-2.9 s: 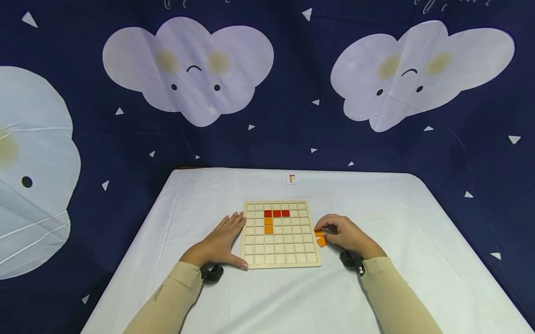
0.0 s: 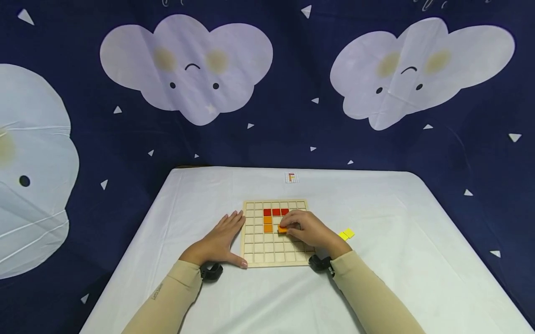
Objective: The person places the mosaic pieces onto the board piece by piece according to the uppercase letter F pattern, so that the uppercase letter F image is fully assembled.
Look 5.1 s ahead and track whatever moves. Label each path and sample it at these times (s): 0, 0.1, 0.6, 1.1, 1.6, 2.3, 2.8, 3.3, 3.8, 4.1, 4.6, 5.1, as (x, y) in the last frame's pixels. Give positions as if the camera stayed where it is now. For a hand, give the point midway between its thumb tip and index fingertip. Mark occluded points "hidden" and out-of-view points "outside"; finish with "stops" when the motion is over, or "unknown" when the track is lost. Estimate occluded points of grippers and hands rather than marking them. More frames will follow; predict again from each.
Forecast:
orange square mosaic tile: (283, 230) (279, 231) (270, 237) stops
orange square mosaic tile: (321, 240) (321, 240) (321, 240) (321, 240) (321, 240) (321, 240) (321, 241) (322, 240) (320, 237) (312, 236) (300, 238) (280, 243)
right hand: (284, 230) (281, 231) (272, 236) (269, 240) (294, 230) (324, 242) (324, 242) (322, 240) (320, 237) (313, 237) (300, 240) (281, 244)

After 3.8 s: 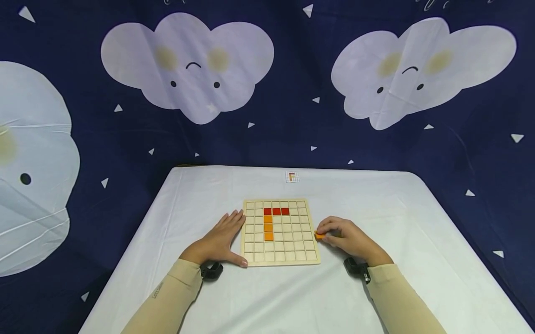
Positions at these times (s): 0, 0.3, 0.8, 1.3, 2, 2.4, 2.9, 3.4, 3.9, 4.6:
orange square mosaic tile: (320, 237) (313, 236) (300, 238) (281, 242) (270, 246) stops
right hand: (320, 237) (314, 237) (301, 239) (281, 243) (270, 248) (269, 249) (269, 250) (269, 249) (283, 232) (332, 229)

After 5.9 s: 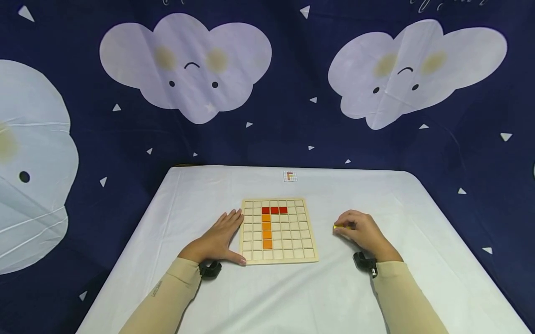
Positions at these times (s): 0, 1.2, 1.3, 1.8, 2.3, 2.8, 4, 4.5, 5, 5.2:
yellow square mosaic tile: (337, 228) (294, 220) (292, 220) (282, 224) (276, 227) stops
right hand: (336, 230) (293, 221) (291, 221) (281, 225) (275, 229) (274, 231) (330, 217) (348, 233) (345, 231) (342, 229)

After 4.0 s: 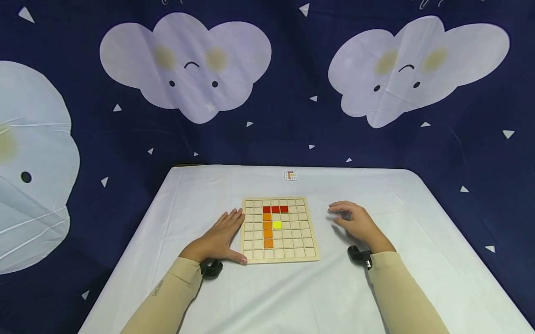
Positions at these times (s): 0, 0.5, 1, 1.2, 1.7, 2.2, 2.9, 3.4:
yellow square mosaic tile: (352, 230) (352, 230) (348, 229) (345, 227) (328, 223) (300, 224) (285, 226) (286, 225)
right hand: (331, 216) (349, 232) (346, 230) (343, 228) (327, 224) (300, 225) (284, 228) (286, 227)

